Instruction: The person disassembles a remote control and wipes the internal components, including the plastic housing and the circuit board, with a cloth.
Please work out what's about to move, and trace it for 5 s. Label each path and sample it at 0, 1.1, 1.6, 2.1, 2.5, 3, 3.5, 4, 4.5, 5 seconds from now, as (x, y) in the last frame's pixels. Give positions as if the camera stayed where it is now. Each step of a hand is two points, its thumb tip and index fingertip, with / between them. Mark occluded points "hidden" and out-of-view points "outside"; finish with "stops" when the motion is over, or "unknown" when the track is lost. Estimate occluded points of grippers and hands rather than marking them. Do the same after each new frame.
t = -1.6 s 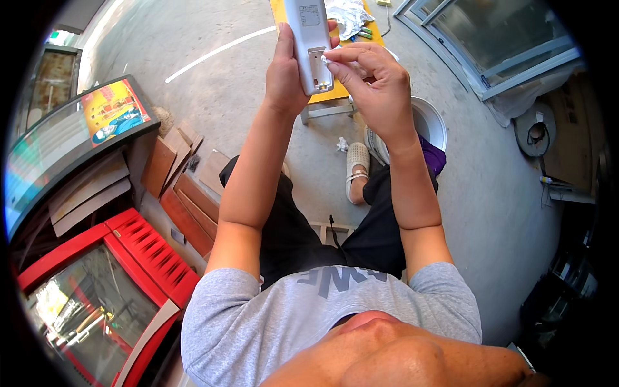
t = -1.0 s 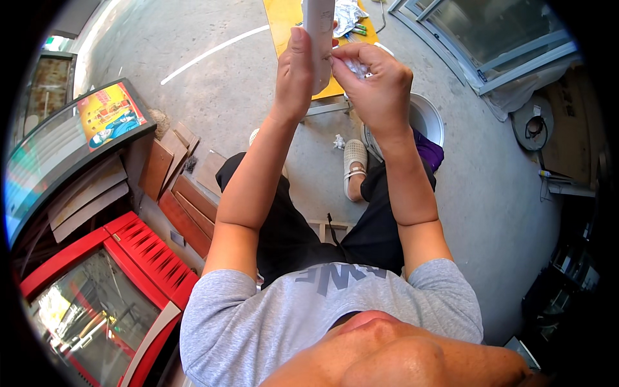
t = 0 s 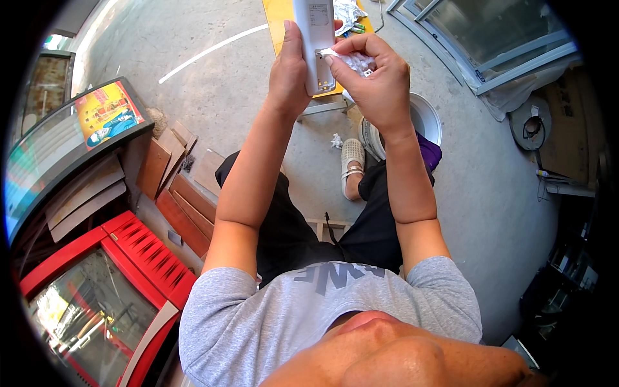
white remote control back housing: (316, 39) (302, 34) (307, 33) (285, 34) (284, 32) (305, 35) (306, 34) (305, 37) (286, 30) (301, 32)
small crumpled white wipe: (354, 62) (326, 73) (329, 70) (317, 78) (327, 53) (331, 64) (329, 62) (326, 68) (317, 79) (329, 70)
left hand: (282, 21)/(333, 19) (266, 23)/(315, 13) (268, 26)/(311, 11) (250, 22)/(293, 9) (258, 21)/(304, 9) (272, 23)/(321, 18) (271, 22)/(321, 19) (271, 25)/(319, 24) (248, 23)/(293, 12) (266, 27)/(306, 13)
right hand: (334, 59)/(342, 50) (317, 72)/(330, 67) (317, 73)/(333, 69) (308, 77)/(325, 67) (335, 56)/(330, 41) (316, 69)/(322, 53) (320, 66)/(322, 49) (318, 71)/(314, 56) (307, 82)/(305, 70) (313, 69)/(315, 56)

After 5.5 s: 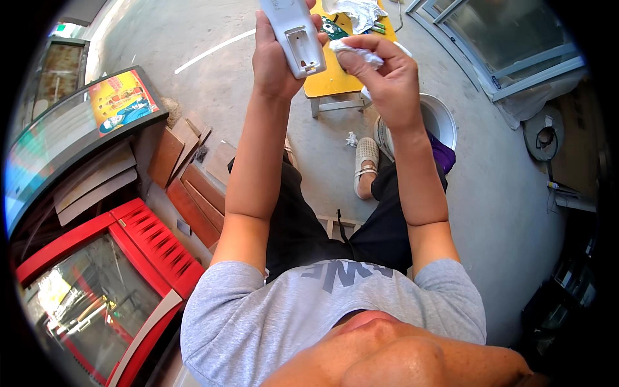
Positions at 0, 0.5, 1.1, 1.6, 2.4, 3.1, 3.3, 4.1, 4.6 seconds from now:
white remote control back housing: (293, 23) (299, 25) (301, 23) (304, 24) (281, 21) (289, 24) (291, 25) (328, 30) (327, 37)
small crumpled white wipe: (356, 53) (356, 51) (349, 69) (340, 79) (346, 65) (349, 61) (352, 65) (367, 65) (368, 44)
left hand: (259, 13)/outside (273, 12)/outside (261, 14)/(305, 2) (262, 20)/(301, 3) (239, 26)/outside (251, 25)/(287, 3) (254, 25)/(292, 7) (308, 32)/(337, 28) (300, 29)/(340, 27)
right hand: (343, 58)/(342, 44) (368, 48)/(351, 41) (333, 74)/(334, 60) (327, 77)/(328, 64) (330, 65)/(335, 57) (340, 58)/(339, 52) (338, 65)/(340, 57) (349, 58)/(355, 54) (374, 37)/(375, 25)

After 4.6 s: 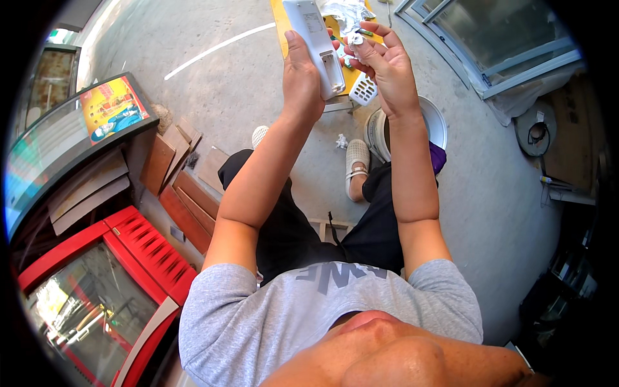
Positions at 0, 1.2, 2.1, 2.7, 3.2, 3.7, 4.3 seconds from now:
white remote control back housing: (312, 42) (308, 39) (309, 38) (302, 38) (302, 40) (311, 40) (299, 36)
small crumpled white wipe: (353, 46) (355, 49) (357, 59) (344, 51) (355, 56) (346, 67) (344, 71)
left hand: (285, 34)/(325, 31) (344, 52)/(329, 43) (339, 51)/(329, 43) (331, 47)/(323, 36) (272, 26)/(314, 21) (282, 31)/(324, 34) (264, 37)/(309, 26)
right hand: (359, 40)/(360, 27) (368, 38)/(360, 35) (359, 57)/(360, 49) (349, 56)/(354, 39) (345, 57)/(347, 46) (335, 63)/(339, 55) (332, 68)/(334, 61)

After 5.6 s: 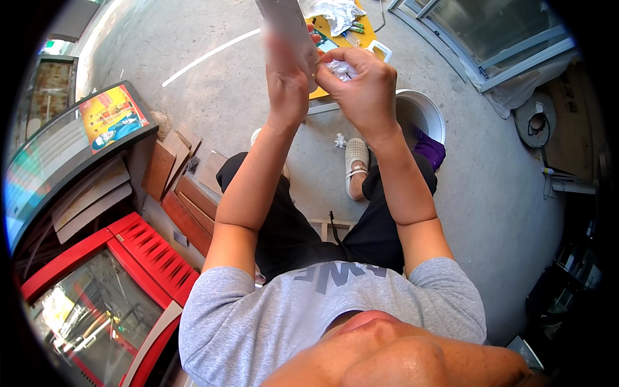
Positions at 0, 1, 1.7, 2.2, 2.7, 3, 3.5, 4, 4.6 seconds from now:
white remote control back housing: (292, 34) (305, 39) (280, 38) (288, 39) (309, 54) (307, 52) (316, 48) (319, 43) (307, 50)
small crumpled white wipe: (339, 69) (348, 61) (340, 48) (358, 51) (343, 58) (332, 66) (342, 71) (340, 78) (347, 60)
left hand: (268, 47)/(302, 23) (274, 39)/(316, 32) (250, 29)/(292, 15) (262, 28)/(304, 11) (281, 36)/(323, 34) (280, 33)/(319, 36) (294, 31)/(330, 47) (305, 31)/(330, 41) (277, 32)/(319, 26)
right hand: (320, 67)/(330, 56) (319, 62)/(324, 58) (339, 44)/(335, 32) (344, 43)/(335, 36) (327, 59)/(326, 48) (325, 66)/(324, 54) (331, 67)/(330, 60) (326, 71)/(326, 63) (329, 58)/(331, 48)

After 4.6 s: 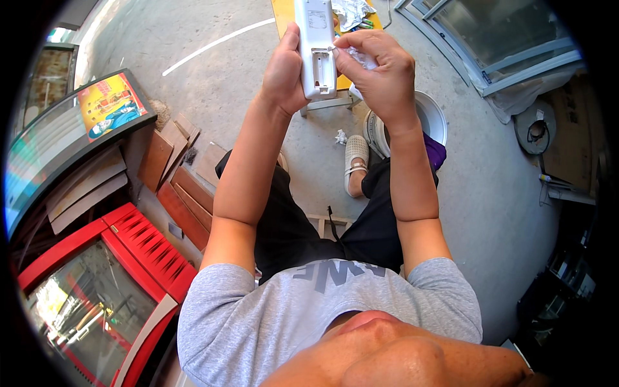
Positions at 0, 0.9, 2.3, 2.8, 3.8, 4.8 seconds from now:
white remote control back housing: (317, 44) (325, 44) (305, 32) (290, 32) (270, 27) (283, 28)
small crumpled white wipe: (359, 56) (346, 72) (339, 64) (329, 79) (331, 75) (317, 70)
left hand: (288, 23)/(331, 20) (305, 26)/(337, 36) (271, 24)/(317, 17) (249, 30)/(298, 6) (238, 24)/outside (245, 29)/(293, 5)
right hand: (341, 53)/(343, 42) (332, 70)/(336, 62) (324, 62)/(327, 52) (312, 74)/(317, 70) (317, 70)/(322, 61) (311, 67)/(311, 57)

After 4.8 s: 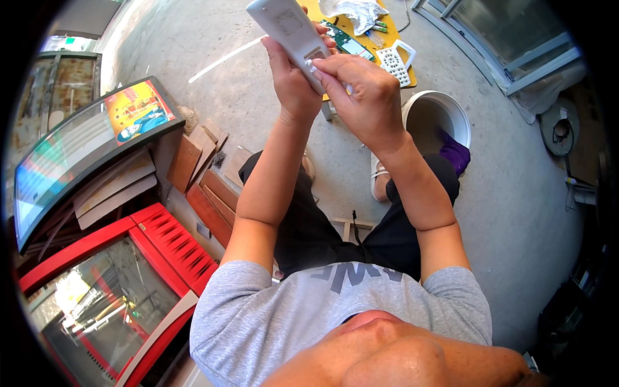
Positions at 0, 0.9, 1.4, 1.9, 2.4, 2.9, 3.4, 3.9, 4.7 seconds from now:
white remote control back housing: (294, 37) (307, 38) (301, 37) (290, 34) (305, 40) (323, 45) (324, 47) (330, 52) (307, 43)
small crumpled white wipe: (329, 76) (343, 85) (341, 83) (309, 72) (308, 76) (315, 63) (318, 61) (347, 54) (331, 83)
left hand: (257, 40)/(301, 13) (267, 38)/(315, 13) (271, 38)/(314, 13) (258, 30)/(299, 11) (281, 35)/(320, 24) (297, 35)/(336, 30) (301, 35)/(337, 26) (306, 39)/(348, 46) (284, 33)/(314, 34)
right hand: (323, 73)/(322, 64) (329, 77)/(326, 64) (325, 74)/(326, 64) (321, 77)/(319, 70) (327, 77)/(320, 72) (331, 65)/(323, 57) (333, 67)/(329, 58) (337, 57)/(336, 48) (323, 88)/(321, 80)

